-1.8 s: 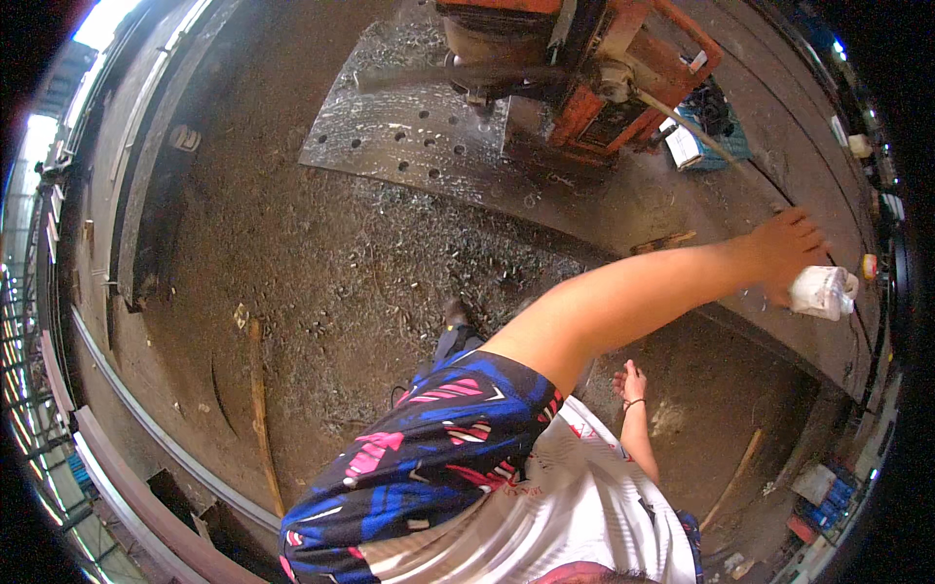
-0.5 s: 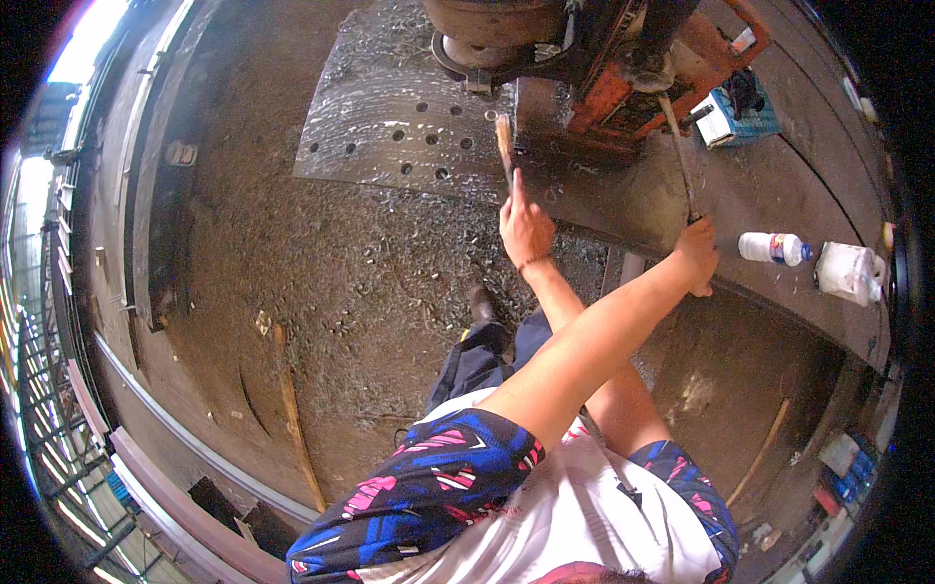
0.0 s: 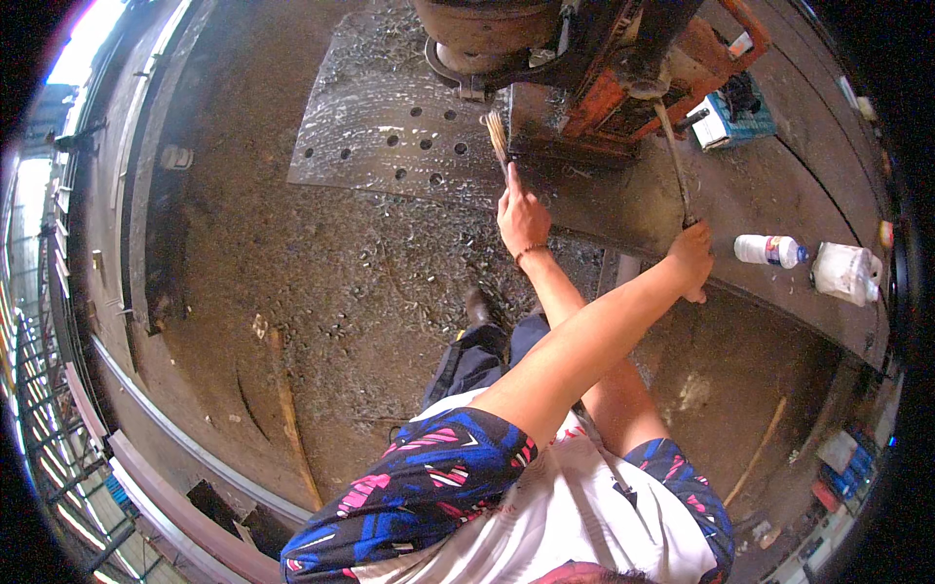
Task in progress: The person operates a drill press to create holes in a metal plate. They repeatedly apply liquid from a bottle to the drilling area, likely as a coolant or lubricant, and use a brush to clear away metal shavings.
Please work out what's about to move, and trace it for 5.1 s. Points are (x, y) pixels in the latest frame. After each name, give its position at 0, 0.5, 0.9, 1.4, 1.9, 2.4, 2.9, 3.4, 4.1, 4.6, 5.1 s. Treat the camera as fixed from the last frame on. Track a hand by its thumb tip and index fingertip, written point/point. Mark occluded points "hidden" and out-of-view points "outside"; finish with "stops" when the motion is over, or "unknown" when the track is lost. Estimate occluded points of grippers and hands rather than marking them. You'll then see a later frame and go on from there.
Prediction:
wooden-handled brush: (500, 146) (505, 225) (691, 317) (723, 262) (713, 251) (698, 234) (696, 223) stops
orange magnetic drill press with feed lever: (602, 70) (590, 69) (567, 50) (727, 187) (642, 122) (641, 138) (643, 126) (604, 84) (593, 74) stops
left hand: (698, 301)/(704, 258) (700, 270)/(702, 251) (769, 254)/(767, 242) unknown
right hand: (504, 195)/(510, 167) (540, 276)/(538, 242) (681, 321)/(693, 301) (706, 280)/(716, 263) (701, 262)/(712, 252) (684, 248)/(706, 240) (663, 322)/(677, 321) (845, 365)/(846, 346) (719, 213)/(730, 206) (706, 210)/(715, 205) (707, 210)/(716, 203)

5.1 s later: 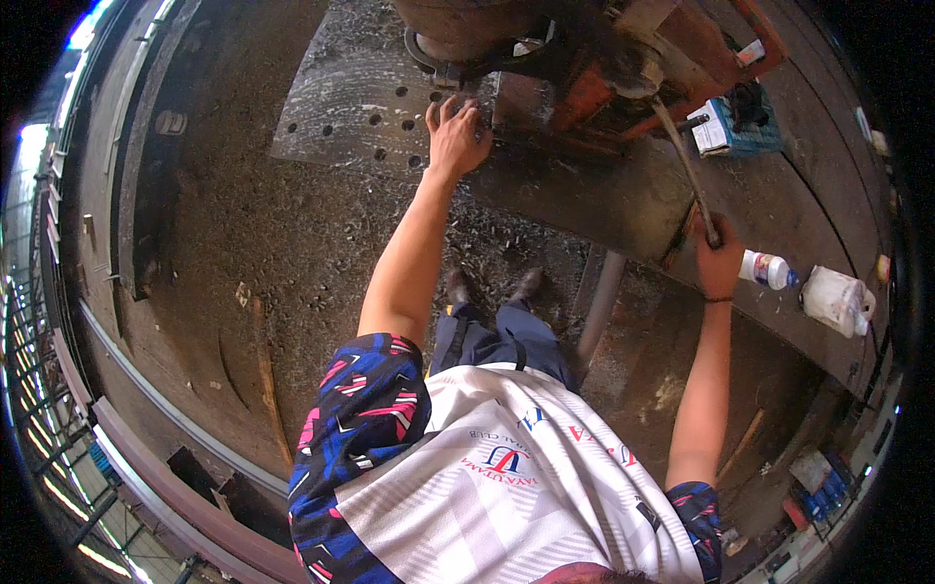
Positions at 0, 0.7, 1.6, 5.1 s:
orange magnetic drill press with feed lever: (592, 70) (579, 68) (568, 47) (626, 220)
left hand: (484, 131)/(476, 113) (420, 258)/(410, 255) (434, 362)/(423, 365) unknown

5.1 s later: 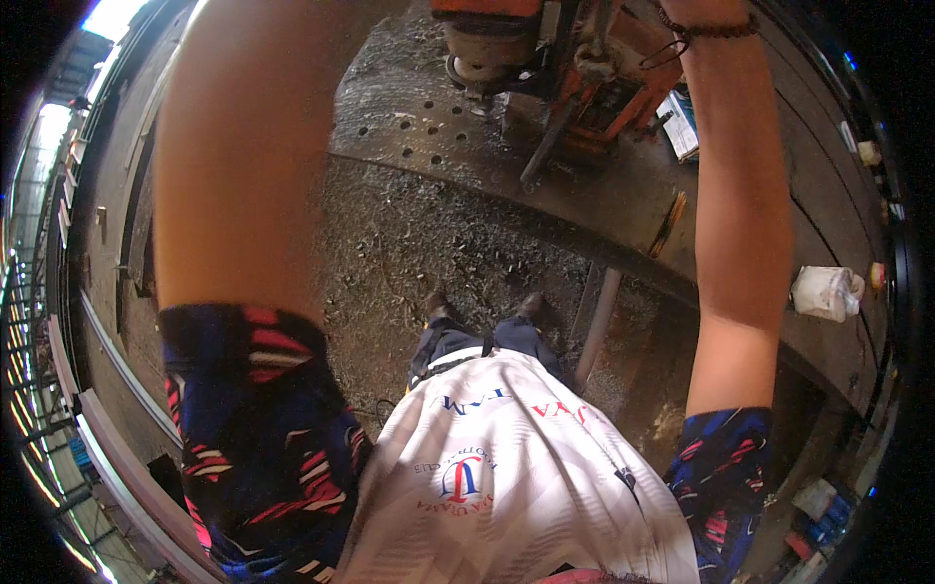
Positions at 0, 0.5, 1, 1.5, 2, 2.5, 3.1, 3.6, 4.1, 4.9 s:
orange magnetic drill press with feed lever: (562, 70) (569, 68) (584, 58) (591, 68) (614, 67) (598, 64) (592, 54) (586, 57) (573, 65) hidden

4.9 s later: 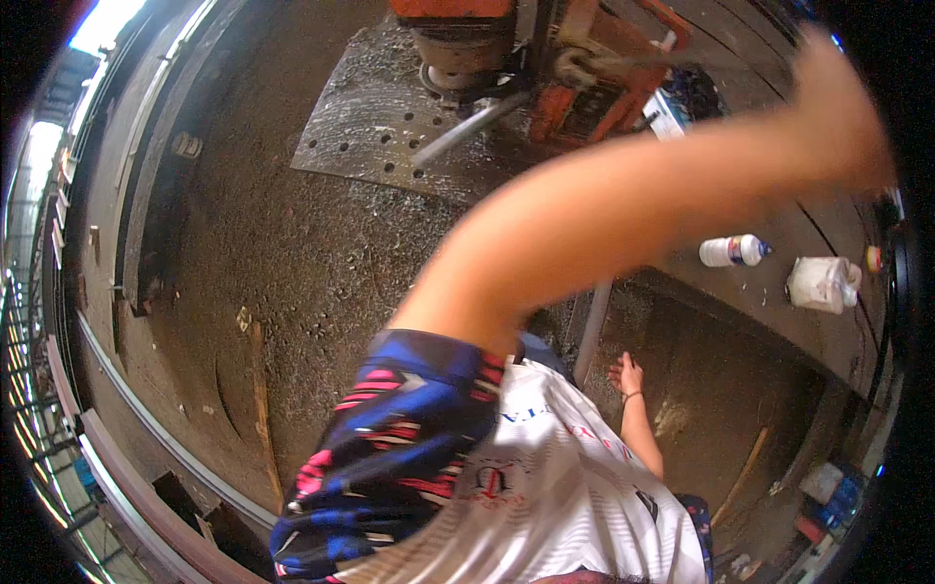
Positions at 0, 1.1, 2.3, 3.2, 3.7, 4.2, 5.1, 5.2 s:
plastic coolant bottle with blue cap: (733, 251) (733, 252) (481, 318) (481, 293) (490, 289) (652, 232) (648, 216) (648, 216)
orange magnetic drill press with feed lever: hidden (511, 15) (532, 51) (544, 56) (554, 63) (522, 143) stops
right hand: (624, 353)/(616, 361) (712, 249)/(731, 250) (483, 308)/(488, 293) (465, 298)/(469, 289) (476, 297)/(479, 279) (626, 226)/(664, 221) (649, 270)/(656, 271) (615, 326)/(612, 332)

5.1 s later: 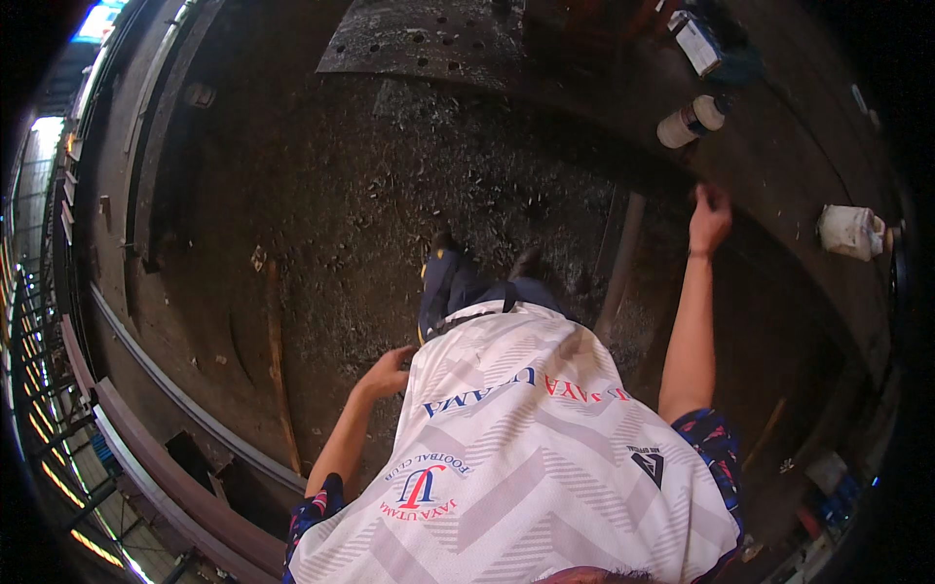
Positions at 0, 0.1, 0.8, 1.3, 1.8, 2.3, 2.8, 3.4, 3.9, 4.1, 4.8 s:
left hand: (426, 376)/(423, 351) (420, 377)/(417, 352) (391, 360)/(398, 342) (379, 381)/(383, 365) (392, 296)/(394, 292) (427, 293)/(425, 290) (417, 297)/(419, 293) (410, 293)/(412, 298) (412, 283)/(416, 280) (451, 277)/(453, 274) (471, 289)/(485, 277)
right hand: (695, 182)/(701, 186) (661, 239)/(657, 247) (549, 376)/(550, 359) (552, 388)/(549, 369) (500, 296)/(496, 291) (478, 295)/(485, 288) (480, 293)/(487, 292) (482, 297)/(491, 293) (517, 288)/(508, 290) (563, 277)/(557, 281) (607, 298)/(606, 304)

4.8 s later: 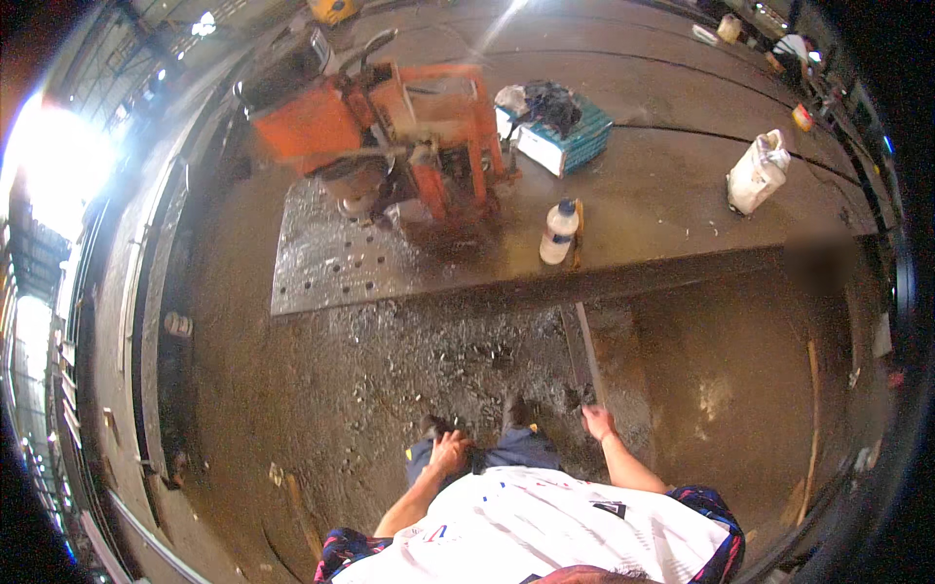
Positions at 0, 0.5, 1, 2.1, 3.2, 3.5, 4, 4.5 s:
plastic coolant bottle with blue cap: (560, 232) (558, 227) (500, 309) (461, 363) (463, 370) stops
left hand: (459, 454)/(468, 440) (230, 95)/(194, 92) (263, 109)/(237, 132) (248, 105)/(227, 129) (239, 109)/(215, 127) stops
right hand: (580, 404)/(583, 408) (530, 234)/(560, 209) (500, 313)/(498, 297) (459, 367)/(460, 365) (459, 373)/(456, 369) stops

